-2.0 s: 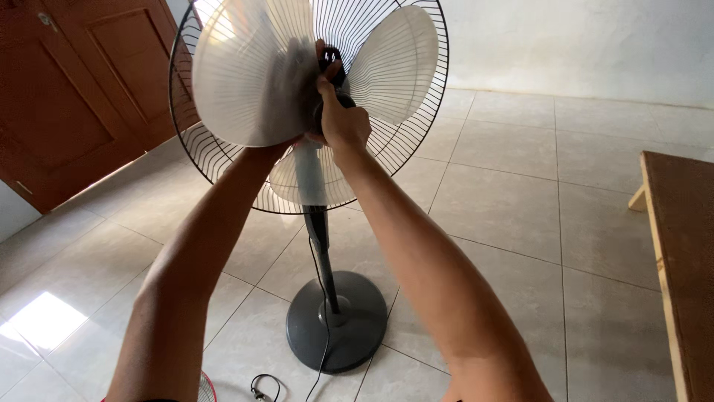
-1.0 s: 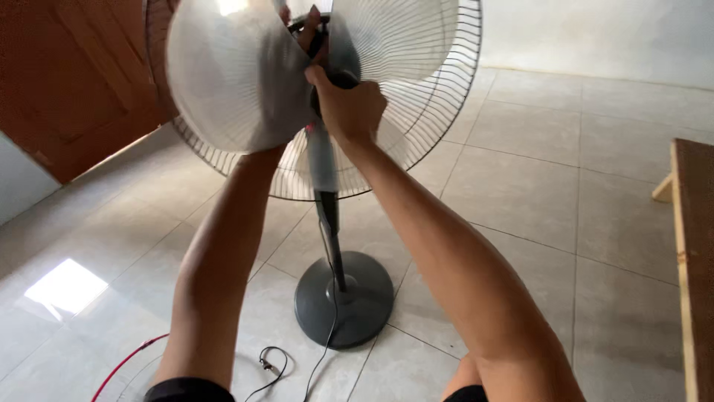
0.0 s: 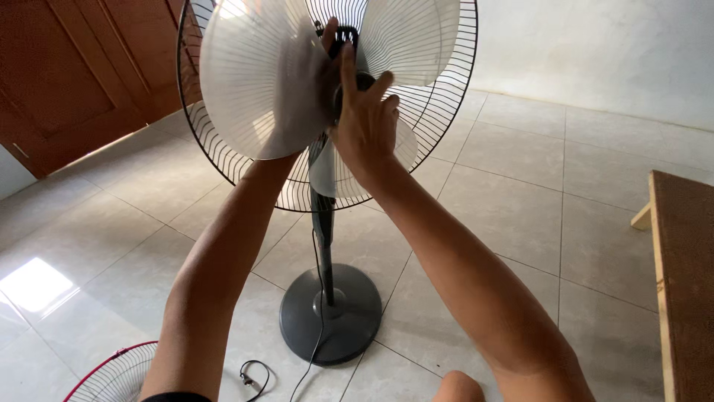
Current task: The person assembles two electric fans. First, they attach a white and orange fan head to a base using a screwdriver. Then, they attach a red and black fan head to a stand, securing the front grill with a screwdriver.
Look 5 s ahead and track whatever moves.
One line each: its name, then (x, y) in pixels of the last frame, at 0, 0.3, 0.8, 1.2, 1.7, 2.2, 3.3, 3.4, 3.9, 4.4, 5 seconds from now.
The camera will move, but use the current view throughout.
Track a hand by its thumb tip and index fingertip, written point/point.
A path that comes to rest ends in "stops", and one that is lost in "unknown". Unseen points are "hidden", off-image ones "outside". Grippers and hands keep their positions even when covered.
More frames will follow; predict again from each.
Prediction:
translucent three-blade fan propeller: (348, 95) (357, 91) (347, 88) (346, 89) (343, 102) (344, 93) (336, 98) (334, 106) hidden hidden (337, 104)
red-rimmed front fan grill: (121, 380) (121, 380) (121, 380) (121, 380) (121, 380) (121, 380) (121, 380) (121, 380) (121, 380) outside outside
left hand: (350, 77)/(346, 44) (359, 77)/(351, 38) (351, 80)/(349, 42) (352, 77)/(347, 42) (350, 76)/(345, 43) (341, 84)/(342, 47) (306, 161)/(311, 121) (298, 191)/(307, 149) (175, 330)/(157, 326) outside (118, 332)/(120, 330)
right hand: (334, 132)/(352, 51) (340, 119)/(353, 46) (327, 117)/(350, 61) (328, 120)/(343, 57) (327, 128)/(338, 64) (326, 125)/(350, 55) (327, 128)/(343, 54) (327, 139)/(340, 75) (266, 237)/(269, 203) (262, 271)/(257, 246) (250, 259)/(247, 230)

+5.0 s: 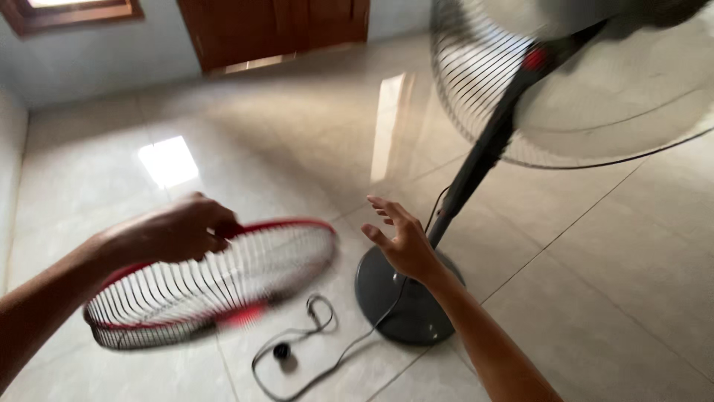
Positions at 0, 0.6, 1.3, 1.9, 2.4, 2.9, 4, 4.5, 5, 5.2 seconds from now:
red-rimmed front fan grill: (218, 288) (486, 212) (487, 185) (508, 165) (469, 184) (458, 176) (475, 198) (543, 139) (529, 101) (546, 97)
left hand: (235, 242)/(236, 240) (528, 111)/(519, 115) (569, 0)/(577, 5) (316, 145)/(337, 152) (303, 138)/(315, 143) (262, 123)/(292, 133) unknown
right hand: (364, 228)/(370, 197) (703, 210)/(680, 214) outside outside outside outside outside outside outside outside

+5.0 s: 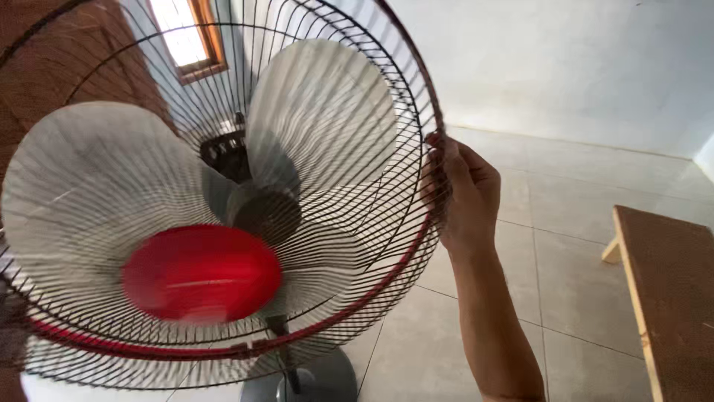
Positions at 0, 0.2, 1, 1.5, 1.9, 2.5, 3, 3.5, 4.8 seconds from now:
red-rimmed front fan grill: (212, 223) (223, 216) (246, 218) (259, 210) (261, 203) (260, 207) (262, 210) (256, 208) (253, 205)
left hand: outside/(12, 280) outside outside outside outside outside outside outside outside
right hand: (450, 148)/(430, 141) (452, 143)/(435, 132) (439, 129)/(419, 131) (426, 134)/(414, 136) (428, 133)/(417, 133) (441, 133)/(425, 126) (450, 126)/(431, 124) (437, 121)/(422, 130) (425, 119)/(407, 128)

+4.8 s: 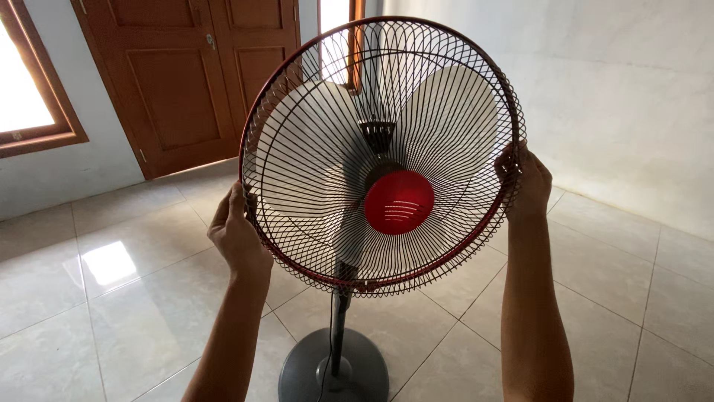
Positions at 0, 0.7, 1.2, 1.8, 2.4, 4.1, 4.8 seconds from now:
red-rimmed front fan grill: (388, 171) (392, 166) (394, 161) (382, 176) (379, 184) (370, 162) (383, 157)
left hand: (235, 190)/(243, 185) (237, 191)/(243, 186) (240, 185)/(249, 177) (241, 216)/(240, 202) (340, 275)/(348, 266) (348, 268)/(353, 259) (348, 261)/(350, 252)
right hand: (526, 143)/(510, 147) (534, 141)/(518, 142) (538, 132)/(518, 133) (520, 134)/(507, 134) (525, 143)/(510, 139) (475, 237)/(467, 222) (422, 251)/(412, 247)

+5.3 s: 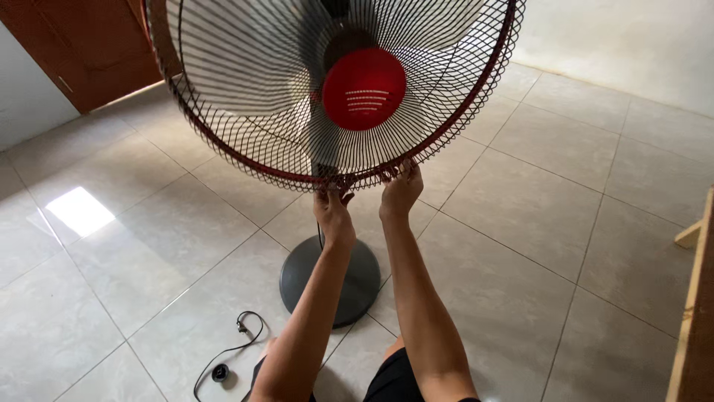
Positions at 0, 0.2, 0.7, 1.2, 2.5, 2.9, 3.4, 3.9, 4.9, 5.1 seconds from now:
red-rimmed front fan grill: (351, 73) (349, 76) (344, 84) (344, 96) (343, 107) (339, 116) (338, 135) (333, 127) (326, 85) (328, 77)
left hand: (330, 185)/(333, 178) (330, 186)/(331, 178) (322, 189)/(327, 182) (329, 189)/(331, 182) (336, 192)/(335, 186) (335, 195)/(330, 186) (334, 203)/(334, 198) (331, 199)/(325, 195) (221, 176)/(224, 167) (184, 152)/(187, 141)
right hand: (408, 161)/(398, 158) (402, 163)/(397, 156) (394, 167)/(392, 158) (393, 165)/(388, 156) (386, 174)/(383, 168) (383, 182)/(382, 176) (380, 187)/(379, 177) (385, 185)/(384, 176) (445, 145)/(441, 132) (461, 130)/(457, 117)

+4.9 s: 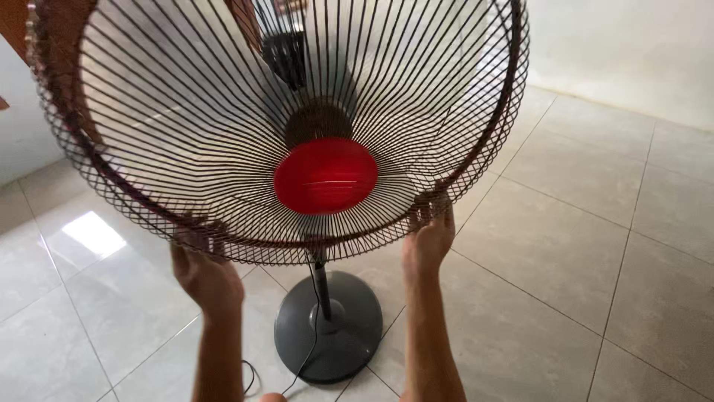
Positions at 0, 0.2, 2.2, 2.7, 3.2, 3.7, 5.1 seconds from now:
red-rimmed front fan grill: (307, 134) (305, 129) (359, 151) (358, 162) (356, 175) (354, 191) (282, 146)
screwdriver with purple and orange handle: hidden hidden hidden outside outside outside (449, 211)
left hand: (183, 234)/(189, 222) (134, 214)/(143, 199) unknown
right hand: (441, 201)/(437, 185) (457, 188)/(454, 171) (437, 101)/(439, 97) (391, 281)/(398, 250) outside outside (419, 230)/(412, 213)

